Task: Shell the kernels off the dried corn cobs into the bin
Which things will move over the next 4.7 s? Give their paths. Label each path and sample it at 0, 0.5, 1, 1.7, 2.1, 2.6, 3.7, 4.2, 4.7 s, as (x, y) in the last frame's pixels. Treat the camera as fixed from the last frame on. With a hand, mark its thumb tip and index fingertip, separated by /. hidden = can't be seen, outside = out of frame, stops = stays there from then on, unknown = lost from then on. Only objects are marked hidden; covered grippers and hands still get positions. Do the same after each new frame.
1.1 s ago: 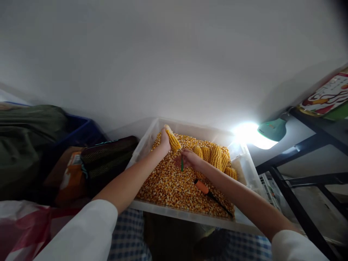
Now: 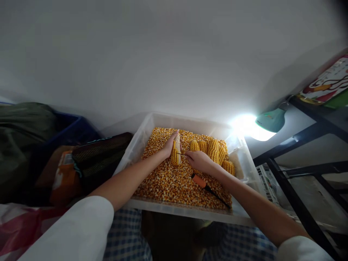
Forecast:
partly shelled corn cob: (176, 150) (176, 150) (179, 153) (184, 156) (177, 153) (177, 152) (178, 152) (185, 155) (178, 153)
left hand: (177, 132)/(182, 140) (177, 132)/(181, 140) (183, 136)/(184, 143) (192, 143)/(194, 145) (180, 134)/(183, 143) (180, 134)/(183, 143) (180, 134)/(183, 144) (193, 144)/(193, 148) (180, 135)/(184, 144)
right hand: (186, 156)/(187, 157) (186, 156)/(189, 159) (188, 162)/(189, 164) (190, 161)/(191, 165) (188, 160)/(190, 163) (187, 160)/(189, 164) (185, 161)/(188, 164) (189, 163)/(190, 167) (188, 162)/(191, 166)

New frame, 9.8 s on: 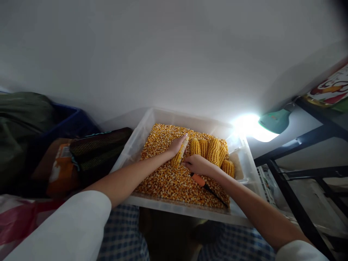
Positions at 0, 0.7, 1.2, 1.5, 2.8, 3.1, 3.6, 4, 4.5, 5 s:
left hand: (186, 135)/(188, 145) (186, 136)/(188, 145) (188, 137)/(189, 146) (188, 137)/(190, 147) (183, 131)/(185, 141) (179, 130)/(183, 139) (178, 129)/(184, 139) (180, 130)/(184, 139) (181, 131)/(183, 140) unknown

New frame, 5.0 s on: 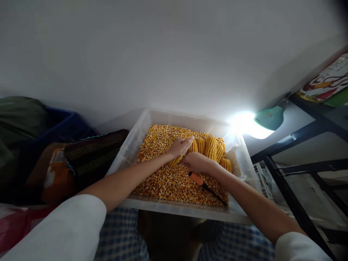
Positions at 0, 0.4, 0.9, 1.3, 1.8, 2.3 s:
partly shelled corn cob: (173, 148) (172, 146) (172, 146) (172, 146) (172, 145) (179, 152)

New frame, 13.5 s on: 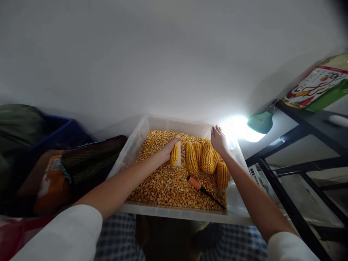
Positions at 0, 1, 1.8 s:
partly shelled corn cob: hidden (181, 155) (177, 149)
right hand: (212, 131)/(211, 127) (184, 145)/(183, 140) (184, 146)/(182, 139)

